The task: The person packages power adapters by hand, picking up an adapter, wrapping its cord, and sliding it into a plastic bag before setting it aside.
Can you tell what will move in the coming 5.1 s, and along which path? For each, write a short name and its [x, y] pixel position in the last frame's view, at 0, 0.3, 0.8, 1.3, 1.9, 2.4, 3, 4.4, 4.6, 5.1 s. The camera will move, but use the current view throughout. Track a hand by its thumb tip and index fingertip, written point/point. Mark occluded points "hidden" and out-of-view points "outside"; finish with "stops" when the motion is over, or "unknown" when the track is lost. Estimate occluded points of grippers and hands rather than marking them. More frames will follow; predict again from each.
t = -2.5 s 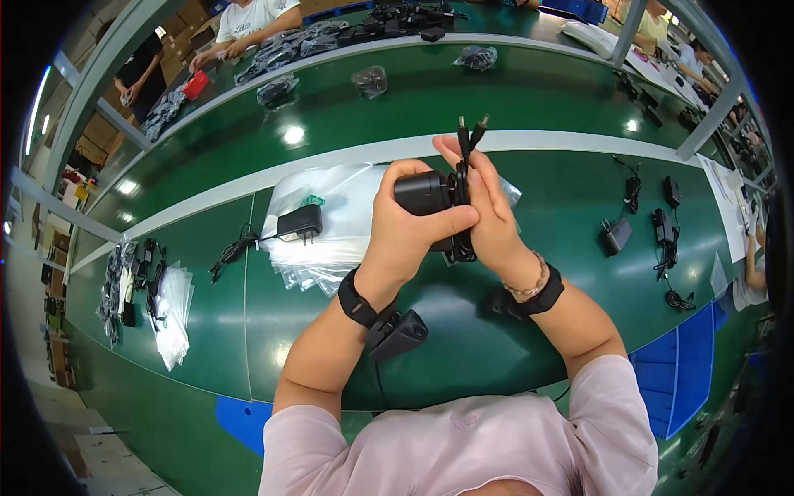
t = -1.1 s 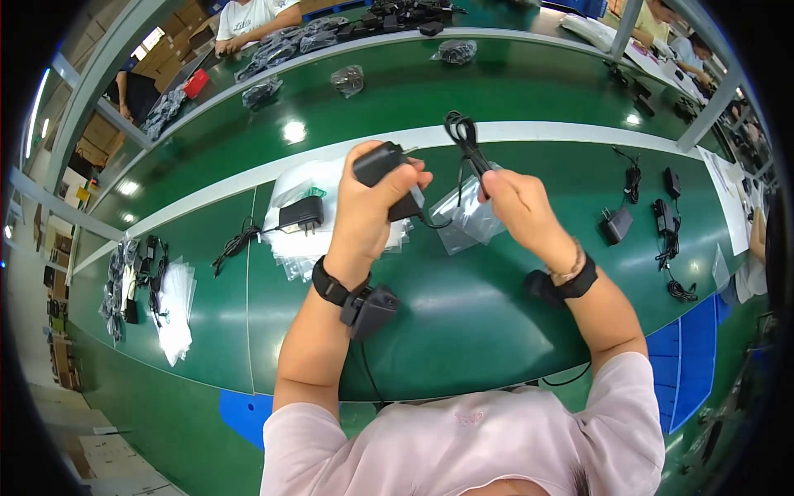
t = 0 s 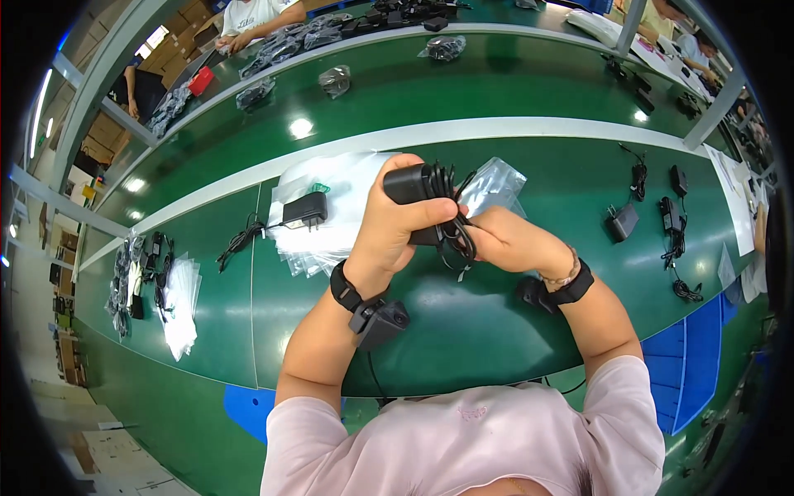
black power adapter with cord: [419, 198] [394, 199] [420, 195] [475, 171] [597, 99] [499, 160] [508, 155] [560, 212] [538, 205] [531, 201]
clear plastic bag: [491, 188] [491, 188] [491, 188] [491, 188] [496, 199] [490, 222] [463, 197] [467, 201] [459, 225] [457, 224]
left hand: [455, 202]/[431, 168] [439, 203]/[396, 167] [455, 194]/[410, 172] [472, 175]/[446, 136] [482, 218]/[473, 208] [442, 195]/[438, 194] [504, 239]/[500, 228] [506, 241]/[485, 245] [519, 249]/[496, 251] [525, 262]/[498, 258]
right hand: [461, 225]/[474, 249] [471, 197]/[459, 204] [468, 201]/[449, 186] [495, 180]/[499, 142] [615, 109]/[599, 93] [522, 153]/[504, 160] [525, 154]/[506, 161] [584, 211]/[548, 201] [564, 205]/[540, 198] [553, 206]/[528, 203]

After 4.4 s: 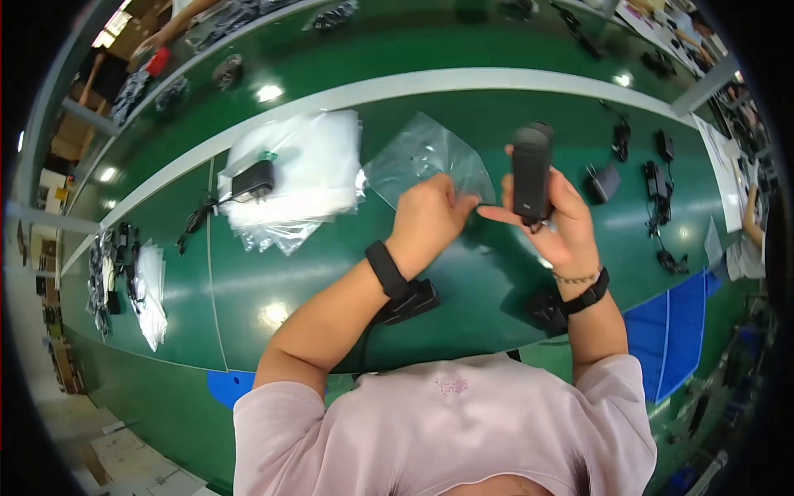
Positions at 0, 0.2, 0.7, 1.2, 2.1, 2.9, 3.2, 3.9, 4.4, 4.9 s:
black power adapter with cord: [531, 174] [507, 165] [498, 160] [479, 174] [463, 203] [439, 108] [420, 124] [398, 155] [397, 135] [379, 164]
clear plastic bag: [426, 161] [417, 188] [413, 187] [405, 204] [400, 175] [430, 94] [423, 126] [413, 152] [414, 136] [389, 169]
left hand: [472, 204]/[448, 209] [486, 212]/[460, 215] [493, 228]/[462, 223] [487, 232]/[463, 223] [452, 157]/[447, 164] [484, 163]/[481, 161] [494, 167]/[493, 163] [366, 137]/[362, 124] [408, 162]/[401, 145] [398, 169]/[402, 155]
right hand: [559, 174]/[517, 160] [537, 165]/[509, 156] [524, 166]/[495, 162] [504, 178]/[480, 171] [473, 223]/[476, 184] [463, 140]/[481, 75] [448, 169]/[439, 100] [411, 172]/[407, 127] [418, 156]/[416, 122] [392, 211]/[384, 157]

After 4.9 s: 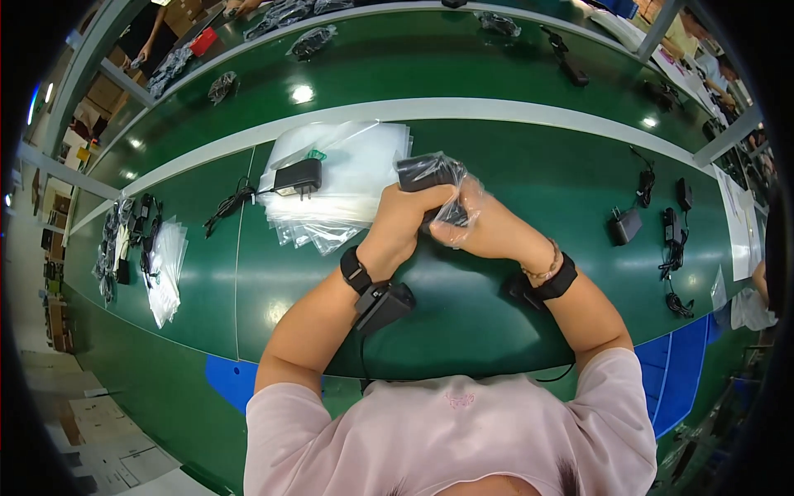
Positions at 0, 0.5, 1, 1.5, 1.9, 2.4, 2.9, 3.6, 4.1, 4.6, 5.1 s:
black power adapter with cord: [428, 180] [386, 165] [408, 181] [404, 174] [459, 192] [468, 221] [377, 271] [405, 11] [381, 37] stops
clear plastic bag: [438, 186] [413, 162] [444, 160] [444, 143] [484, 175] [463, 207] [373, 264] [405, 10] [381, 37] stops
black power adapter with cord: [574, 72] [574, 72] [574, 72] [574, 72] [574, 72] [574, 72] [574, 72] [574, 72] [566, 97] [560, 113] [329, 92]
left hand: [447, 188]/[450, 174] [402, 150]/[412, 144] [401, 148]/[418, 146] [409, 162]/[419, 146] [436, 187]/[424, 155] [441, 189]/[442, 187] [428, 165]/[424, 171] [449, 253]/[448, 258] [462, 242]/[460, 244] [571, 191]/[546, 100] [337, 57]/[323, 55]
right hand: [435, 226]/[432, 174] [454, 199]/[455, 171] [500, 163]/[508, 167] [546, 144]/[527, 112] [486, 176]/[475, 168] [481, 172]/[460, 179] [467, 190]/[434, 167] [430, 49]/[427, 34] [550, 74]/[549, 47] [580, 84]/[573, 28] [495, 113]/[468, 109]

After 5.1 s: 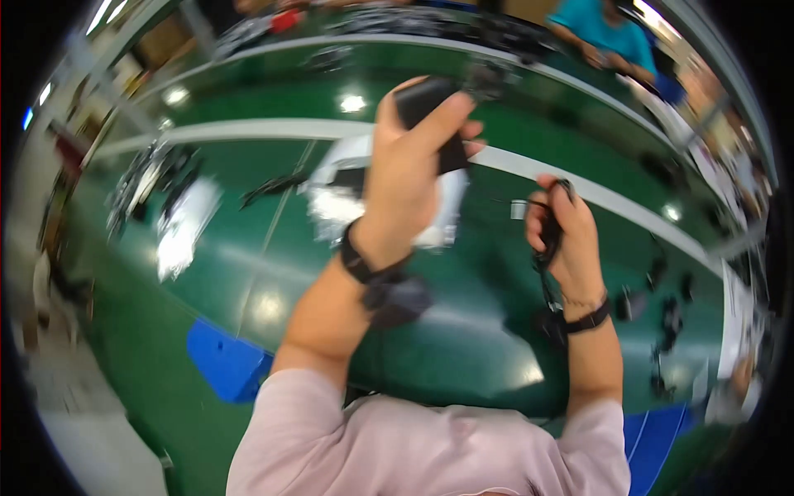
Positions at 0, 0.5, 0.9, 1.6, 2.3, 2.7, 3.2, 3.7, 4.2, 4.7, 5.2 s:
black power adapter with cord: [432, 122] [487, 217] [436, 173] [458, 217] [522, 192] [589, 161] [577, 160] [539, 200] [533, 247] [524, 252] [512, 246]
clear plastic bag: hidden hidden hidden hidden hidden hidden [420, 202] [497, 229] [497, 230] [525, 223] [488, 211]
left hand: [462, 97]/[440, 87] [531, 236]/[509, 197] [509, 203]/[472, 152] [531, 240]/[492, 193] [545, 231]/[531, 175] [435, 198]/[418, 184] [412, 162]/[390, 170] [524, 271]/[496, 258] [526, 290]/[506, 276] [525, 229]/[517, 228] [529, 216]/[519, 215]
right hand: [561, 188]/[537, 176] [565, 224]/[538, 178] [538, 212]/[518, 194] [521, 219]/[501, 215] [537, 223]/[549, 194] [623, 186]/[605, 172] [618, 185]/[600, 169] [582, 212]/[551, 215] [566, 252]/[545, 250] [545, 273]/[565, 248] [527, 270]/[541, 241]

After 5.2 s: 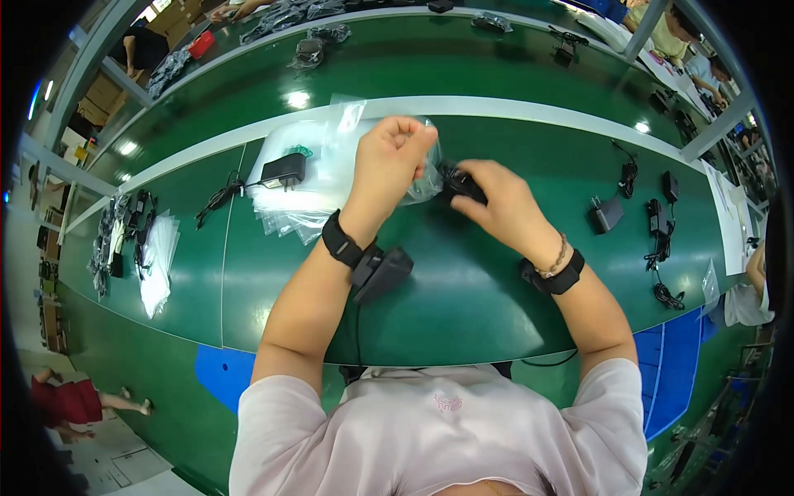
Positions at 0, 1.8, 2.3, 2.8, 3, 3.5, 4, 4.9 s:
black power adapter with cord: [459, 182] [427, 157] [445, 182] [428, 137] [418, 111] [370, 117] [356, 127] [329, 167]
clear plastic bag: [397, 149] [417, 147] [405, 144] [400, 110] [391, 86] [360, 94] [364, 136] [357, 174]
left hand: [441, 140]/[432, 143] [465, 178]/[473, 164] [425, 192]/[424, 188] [442, 184]/[437, 178] [450, 176]/[446, 171] [327, 113]/[286, 94] [361, 150]/[375, 139] [341, 170]/[345, 158]
right hand: [461, 195]/[465, 161] [444, 208]/[439, 193] [438, 204]/[431, 186] [449, 160]/[441, 139] [435, 140]/[426, 115] [399, 117]/[388, 97] [369, 151]/[358, 128] [363, 186]/[357, 145]

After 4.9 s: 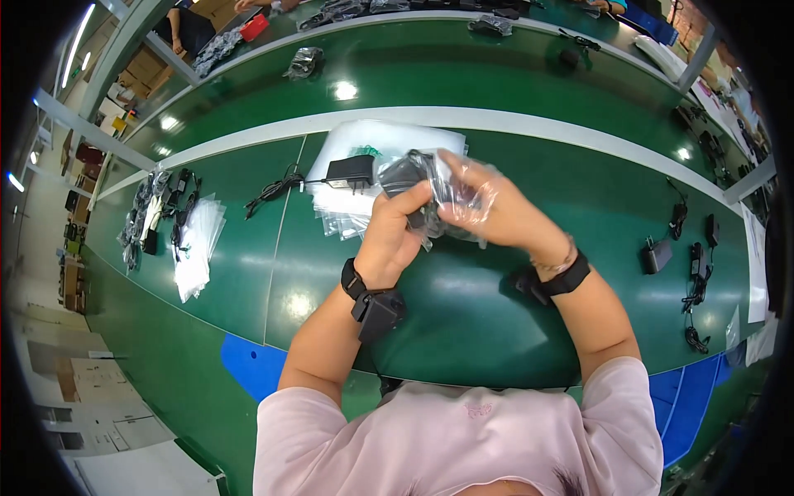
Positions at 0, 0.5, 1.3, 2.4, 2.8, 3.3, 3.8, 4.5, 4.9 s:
black power adapter with cord: [412, 180] [405, 190] [449, 208] [416, 181] [428, 182] [424, 215] [466, 98] [453, 50] [453, 50]
clear plastic bag: [440, 192] [437, 168] [447, 200] [418, 181] [433, 184] [424, 213] [460, 96] [453, 50] [453, 50]
black power adapter with cord: [568, 58] [568, 58] [568, 58] [568, 58] [568, 58] [568, 58] [568, 58] [523, 61] [510, 63]
left hand: [425, 186]/[427, 172] [417, 190]/[410, 163] [432, 197]/[431, 197] [412, 177]/[394, 147] [433, 194]/[408, 147] [403, 175]/[403, 174] [367, 163]/[376, 169] [417, 196]/[410, 198] [427, 204]/[419, 203]
right hand: [447, 206]/[443, 161] [458, 175]/[434, 161] [470, 164]/[450, 177] [441, 156]/[426, 147] [458, 148]/[444, 149] [449, 182]/[437, 178] [467, 84]/[460, 84] [478, 45]/[488, 23] [508, 71]/[510, 59]

